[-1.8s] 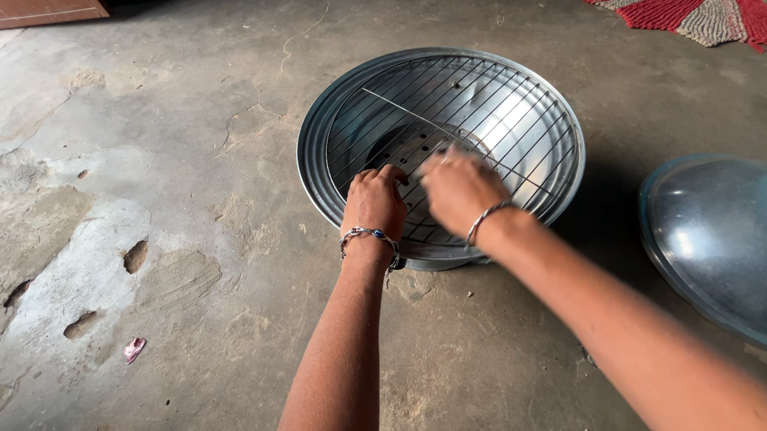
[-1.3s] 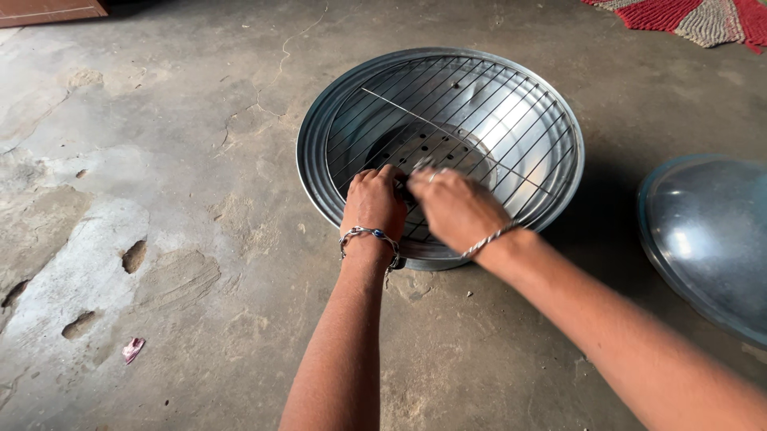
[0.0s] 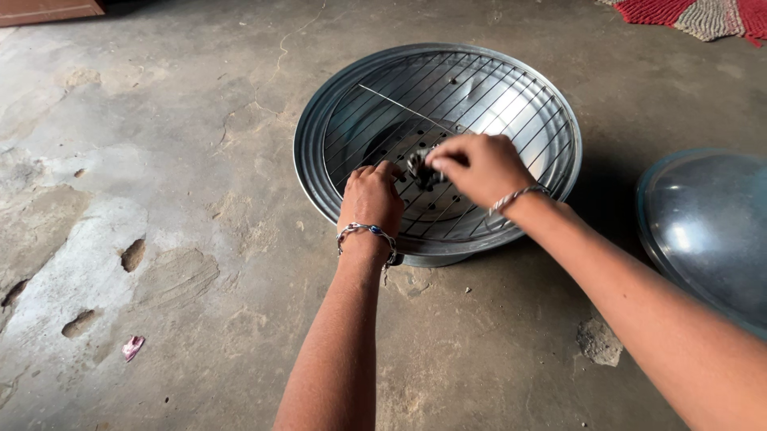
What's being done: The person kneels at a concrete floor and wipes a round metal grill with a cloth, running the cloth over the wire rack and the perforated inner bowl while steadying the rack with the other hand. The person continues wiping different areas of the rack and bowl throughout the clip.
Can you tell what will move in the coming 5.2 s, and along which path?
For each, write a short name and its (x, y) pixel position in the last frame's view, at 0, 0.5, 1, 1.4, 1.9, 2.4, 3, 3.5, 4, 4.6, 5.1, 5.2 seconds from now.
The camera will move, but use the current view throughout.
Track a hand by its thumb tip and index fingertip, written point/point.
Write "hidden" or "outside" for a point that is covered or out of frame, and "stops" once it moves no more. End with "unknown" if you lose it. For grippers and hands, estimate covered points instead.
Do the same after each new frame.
black and white patterned cloth: (422, 168) (413, 155) (389, 170) (424, 144) (429, 143) (411, 163) (381, 188) (400, 166) (402, 162) (380, 148) (398, 140) (377, 154)
left hand: (387, 179)/(397, 172) (376, 175)/(391, 169) (364, 166)/(360, 159) (366, 161)/(359, 159) (366, 164)/(353, 165) (369, 168)/(358, 178) (373, 170)/(356, 171) (374, 171)/(357, 170) (368, 164)/(362, 158) (327, 167)/(312, 189) (330, 168)/(285, 150) (323, 170)/(284, 141)
right hand: (437, 170)/(434, 164) (427, 163)/(423, 155) (389, 199)/(390, 191) (432, 151)/(426, 144) (438, 144)/(427, 140) (437, 163)/(413, 161) (405, 188)/(396, 190) (419, 177)/(415, 180) (427, 165)/(406, 163) (385, 151)/(382, 146) (411, 140)/(400, 137) (386, 157)/(378, 157)

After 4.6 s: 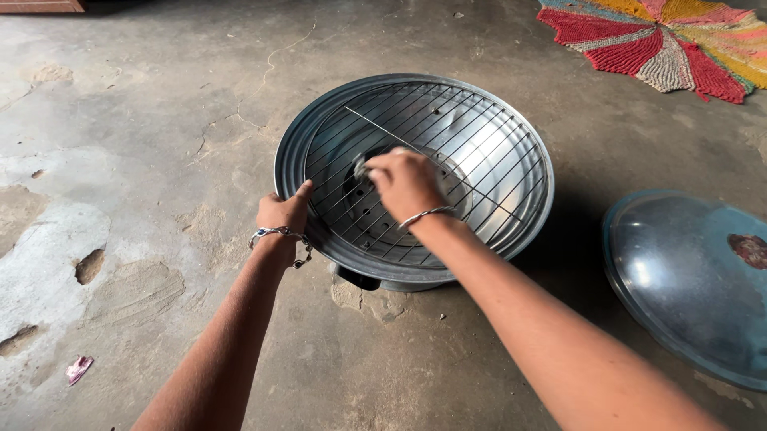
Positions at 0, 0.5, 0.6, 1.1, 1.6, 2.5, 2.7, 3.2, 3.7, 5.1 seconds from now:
black and white patterned cloth: (364, 169) (382, 161) (360, 174) (391, 162) (399, 160) (333, 211) (353, 196) (366, 187) (354, 193) (349, 203)
left hand: (309, 184)/(293, 205) (312, 186)/(267, 165) (305, 187)/(267, 156) (329, 194)/(331, 183) (324, 207)/(323, 202) (317, 201)/(319, 203) (315, 198)/(321, 201) (315, 195)/(321, 202) (315, 198)/(322, 199) (316, 194)/(315, 198)
right hand: (369, 172)/(366, 167) (395, 162)/(384, 159) (369, 178)/(362, 177) (410, 165)/(394, 161) (418, 162)/(401, 159) (357, 226)/(350, 230) (361, 202)/(358, 200) (382, 198)/(369, 191) (380, 196)/(358, 202) (371, 196)/(350, 198)

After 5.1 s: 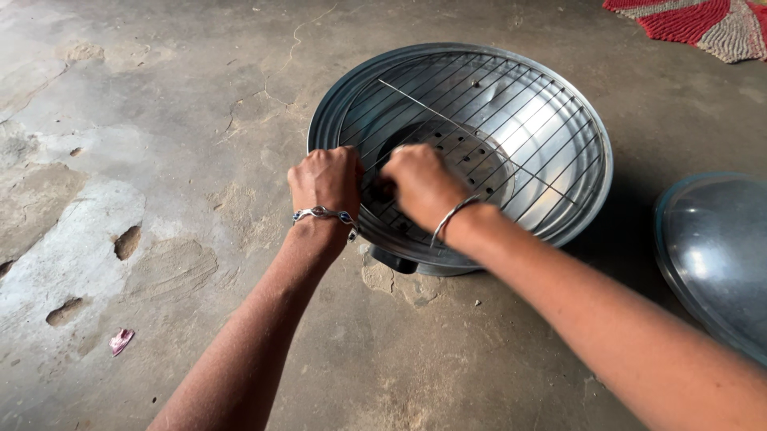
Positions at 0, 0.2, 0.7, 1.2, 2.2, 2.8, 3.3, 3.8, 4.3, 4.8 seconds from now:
black and white patterned cloth: (383, 182) (434, 142) (409, 171) (391, 182) (444, 143) (446, 140) (390, 178) (390, 179) (433, 151) (426, 155)
left hand: (350, 171)/(349, 176) (347, 168)/(353, 174) (349, 171)/(349, 171) (352, 176)/(349, 169) (348, 176)/(348, 166) (351, 176)/(350, 164) stops
right hand: (407, 175)/(384, 177) (446, 143)/(434, 142) (432, 154)/(418, 155) (408, 194)/(404, 176) (449, 126)/(447, 123) (443, 133)/(437, 129) (407, 173)/(399, 178) (414, 182)/(402, 187) (435, 145)/(430, 139) (440, 143)/(432, 136)

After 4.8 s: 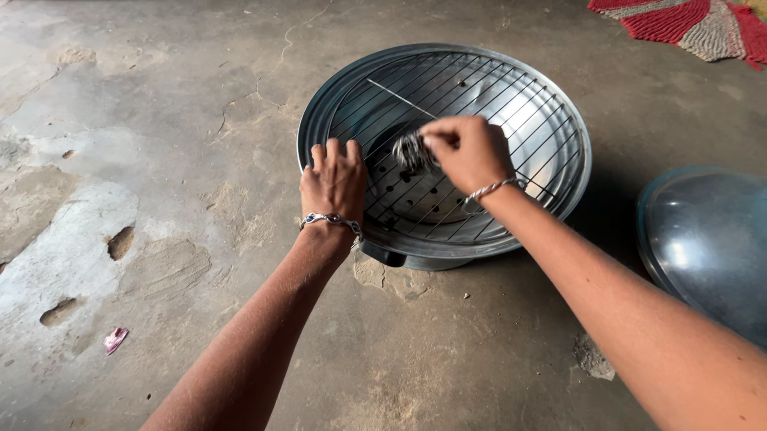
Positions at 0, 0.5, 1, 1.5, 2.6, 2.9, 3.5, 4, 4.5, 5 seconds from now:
black and white patterned cloth: (413, 152) (439, 144) (421, 162) (384, 178) (439, 146) (399, 179) (406, 166) (432, 149) (423, 155) (450, 185)
left hand: (346, 175)/(342, 158) (348, 179)/(346, 162) (352, 173)/(346, 156) (372, 175)/(347, 160) (370, 176)/(346, 163) (369, 177)/(346, 162) (370, 175)/(347, 162) (369, 176)/(347, 160) (391, 171)/(382, 141) (425, 186)/(428, 188)
right hand: (427, 140)/(418, 133) (447, 139)/(434, 134) (424, 165)/(417, 159) (399, 189)/(390, 183) (438, 145)/(429, 140) (425, 176)/(402, 177) (432, 166)/(409, 170) (442, 145)/(424, 148) (440, 153)/(434, 142) (465, 187)/(474, 158)

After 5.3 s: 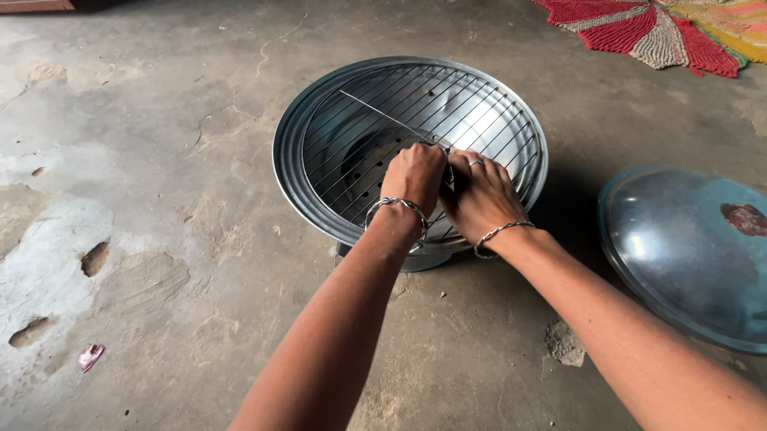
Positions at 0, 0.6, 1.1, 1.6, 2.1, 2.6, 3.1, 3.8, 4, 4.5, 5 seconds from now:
black and white patterned cloth: (445, 168) (402, 200) (441, 155) (423, 169) (445, 165) (440, 164) (435, 163) (432, 179) (429, 181) (424, 185) (394, 214)
left hand: (428, 169)/(429, 169) (384, 194)/(380, 189) (427, 157)/(421, 156) (415, 160)/(411, 153) (434, 151)/(446, 124) (414, 181)/(408, 174) (422, 149)/(422, 141) (415, 182)/(412, 178) (434, 156)/(434, 155) (405, 173)/(404, 171) (379, 213)/(376, 201)
right hand: (440, 187)/(452, 153) (441, 182)/(452, 164) (439, 182)/(453, 152) (452, 177)/(452, 150) (445, 182)/(460, 151) (447, 173)/(460, 142) (446, 178)/(463, 142) (447, 176)/(457, 147) (448, 174)/(455, 158) (453, 176)/(457, 150) (454, 171)/(460, 152)

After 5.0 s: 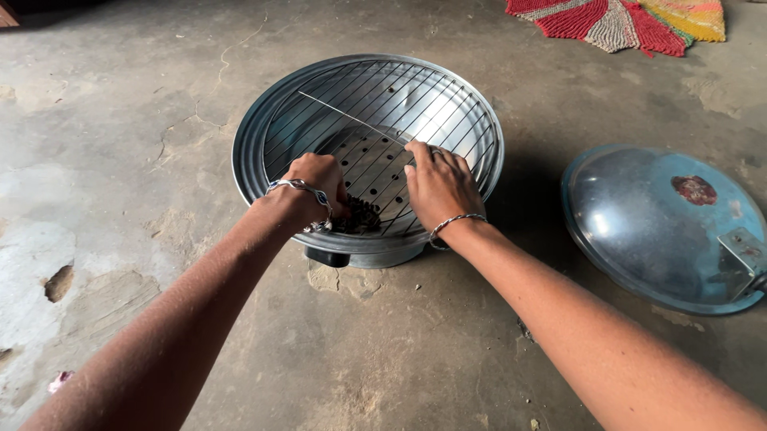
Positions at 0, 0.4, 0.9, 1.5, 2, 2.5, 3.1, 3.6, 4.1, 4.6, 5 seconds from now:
black and white patterned cloth: (357, 214) (376, 196) (392, 179) (410, 160) (363, 208) (345, 194) (381, 143) (353, 159) (341, 179) (352, 174) (376, 149)
left hand: (342, 214)/(338, 203) (360, 182)/(355, 174) (393, 148)/(392, 145) (392, 153)/(390, 151) (351, 198)/(347, 193) (310, 182)/(310, 179) (358, 140)/(354, 135) (331, 158)/(326, 149) (323, 160)/(315, 149) (325, 165)/(320, 171) (353, 142)/(350, 144)
right hand: (410, 167)/(415, 147) (410, 171)/(412, 159) (410, 169)/(413, 167) (408, 172)/(414, 153) (397, 173)/(404, 139) (382, 179)/(402, 145) (378, 175)/(406, 148) (380, 177)/(402, 142) (381, 179)/(401, 144) (368, 185)/(394, 128) (367, 183)/(398, 128)

